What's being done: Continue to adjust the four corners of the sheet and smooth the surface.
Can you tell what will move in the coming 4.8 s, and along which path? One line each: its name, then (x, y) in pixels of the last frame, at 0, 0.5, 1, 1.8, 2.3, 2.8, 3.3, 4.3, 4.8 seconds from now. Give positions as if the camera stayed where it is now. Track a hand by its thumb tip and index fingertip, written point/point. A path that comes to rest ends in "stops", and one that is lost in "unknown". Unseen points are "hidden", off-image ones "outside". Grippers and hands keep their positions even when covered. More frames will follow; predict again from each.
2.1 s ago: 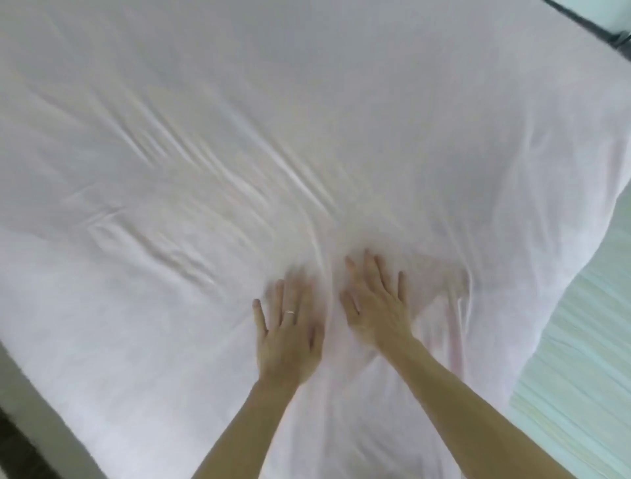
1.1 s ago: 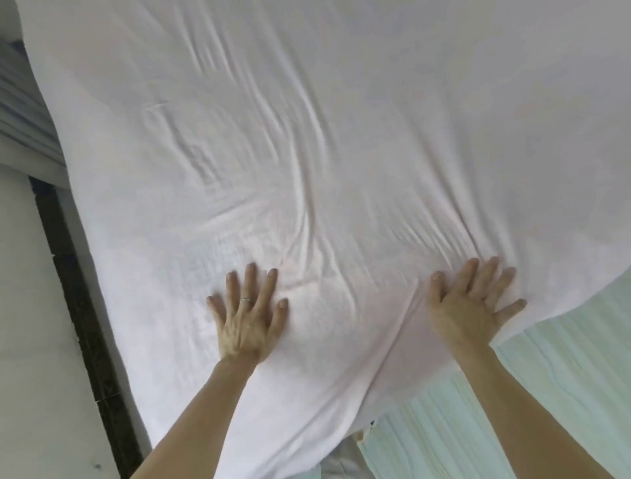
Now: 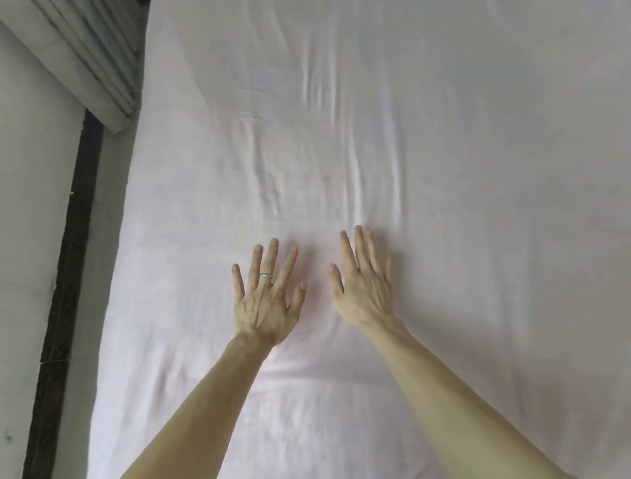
pink bed sheet: (375, 188) (382, 161) (374, 147) (359, 295) (326, 366) (306, 438) outside outside outside
left hand: (300, 286)/(292, 250) (291, 288)/(274, 260) (290, 286)/(273, 260) outside/(212, 448) outside outside outside outside outside
right hand: (336, 266)/(348, 237) (367, 252)/(383, 222) (441, 222)/(461, 209) (330, 449)/(360, 396) outside outside outside outside outside

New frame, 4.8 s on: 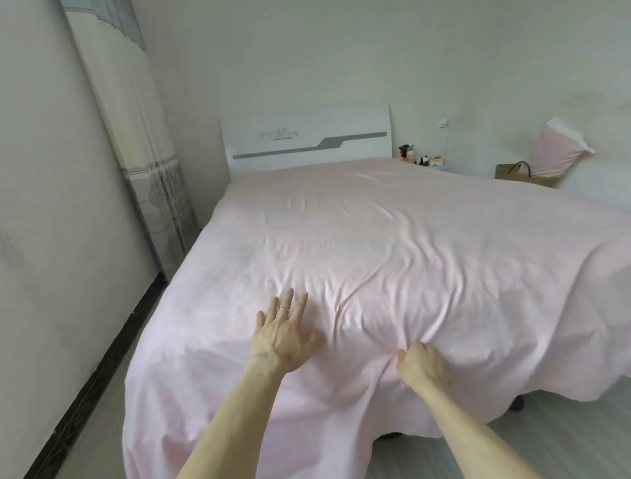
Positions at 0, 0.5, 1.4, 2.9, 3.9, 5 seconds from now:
pink bed sheet: (365, 272) (384, 269) (343, 202) (469, 200) (546, 181) (555, 189)
left hand: (317, 331)/(305, 295) (341, 332)/(310, 313) (321, 260)/(310, 257) (474, 264)/(464, 250) (607, 234)/(591, 225) outside
right hand: (401, 348)/(414, 351) (420, 359)/(428, 365) (422, 259)/(444, 255) (602, 275)/(605, 280) outside outside

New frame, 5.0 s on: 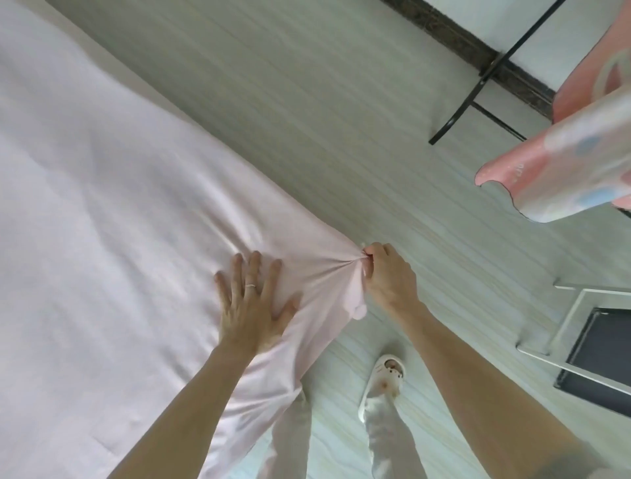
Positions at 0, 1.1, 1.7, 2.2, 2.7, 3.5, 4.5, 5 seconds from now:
pink bed sheet: (128, 237) (68, 265) outside outside outside outside outside outside
left hand: (294, 299)/(274, 262) (307, 281)/(289, 259) (164, 276)/(131, 268) (157, 218)/(120, 212) (189, 179)/(153, 189) (235, 199)/(204, 222) (193, 254)/(165, 274) (96, 129)/(56, 154)
right hand: (370, 258)/(369, 255) (370, 256)/(369, 244) (185, 255)/(162, 237) (187, 147)/(202, 116) (199, 128)/(218, 142) (203, 168)/(153, 139) (168, 193)/(139, 193) (90, 88)/(52, 70)

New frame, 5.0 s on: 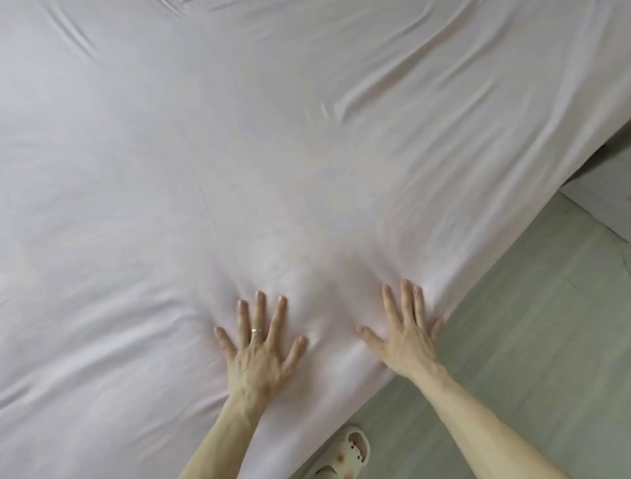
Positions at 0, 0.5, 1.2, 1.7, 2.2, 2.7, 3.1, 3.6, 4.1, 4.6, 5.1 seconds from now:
pink bed sheet: (256, 168) (329, 139) (377, 59) (368, 67) (420, 87) (438, 53) (419, 52) (455, 43) (478, 28) (496, 44) (512, 32)
left hand: (304, 332)/(279, 293) (362, 301)/(354, 265) (385, 168)/(385, 143) (415, 214)/(416, 188) (488, 211)/(474, 188) (467, 114)/(454, 98) (500, 132)/(486, 116) (513, 96)/(499, 82) (583, 129)/(557, 117) (588, 154)/(587, 148) (610, 120)/(600, 131)
right hand: (360, 323)/(388, 282) (391, 290)/(407, 257) (428, 156)/(443, 135) (462, 212)/(477, 214) (515, 191)/(528, 173) (518, 122)/(519, 117) (530, 134)/(529, 122) (521, 90)/(524, 75) (606, 117)/(605, 116) outside outside

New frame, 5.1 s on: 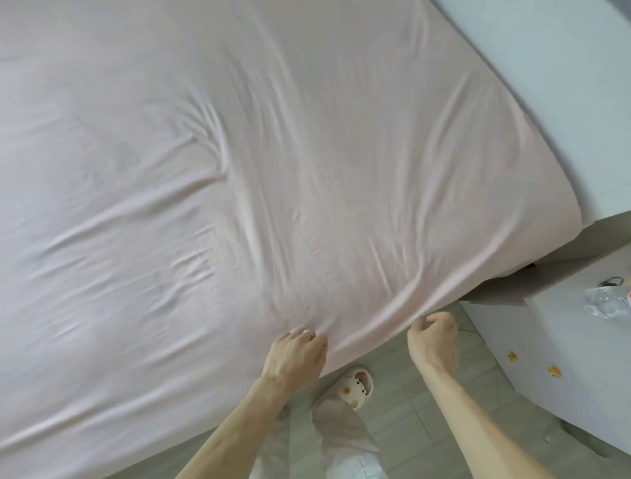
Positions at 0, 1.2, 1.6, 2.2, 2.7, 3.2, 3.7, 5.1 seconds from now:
pink bed sheet: (256, 188) (193, 204) (106, 215) (82, 246) (168, 192) (315, 133) (420, 143) (437, 143)
left hand: (321, 341)/(318, 345) (233, 357)/(220, 328) (151, 318)/(137, 291) (102, 329)/(94, 307) (198, 348)/(212, 320) (382, 291)/(386, 261) (490, 212)/(494, 186) (560, 217)/(569, 202)
right hand: (421, 322)/(426, 324) (281, 338)/(277, 307) (150, 289)/(156, 257) (144, 309)/(159, 271) (289, 385)/(292, 342) (476, 296)/(494, 291) (570, 237)/(579, 232) (557, 242)/(550, 240)

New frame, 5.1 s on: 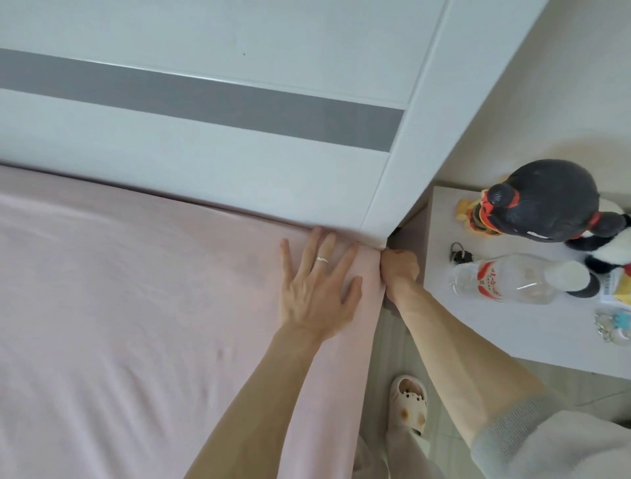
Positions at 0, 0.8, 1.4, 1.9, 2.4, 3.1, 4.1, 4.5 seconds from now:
pink bed sheet: (168, 326) (133, 351) outside outside outside outside outside outside
left hand: (354, 277)/(349, 246) (349, 281)/(343, 243) (238, 454)/(193, 428) outside (8, 471)/outside outside (12, 311)/outside outside
right hand: (386, 252)/(379, 262) (394, 257)/(388, 258) (227, 341)/(225, 284) outside/(194, 427) (21, 453)/outside (8, 293)/(14, 250) (32, 232)/(30, 187) (55, 232)/(37, 192)

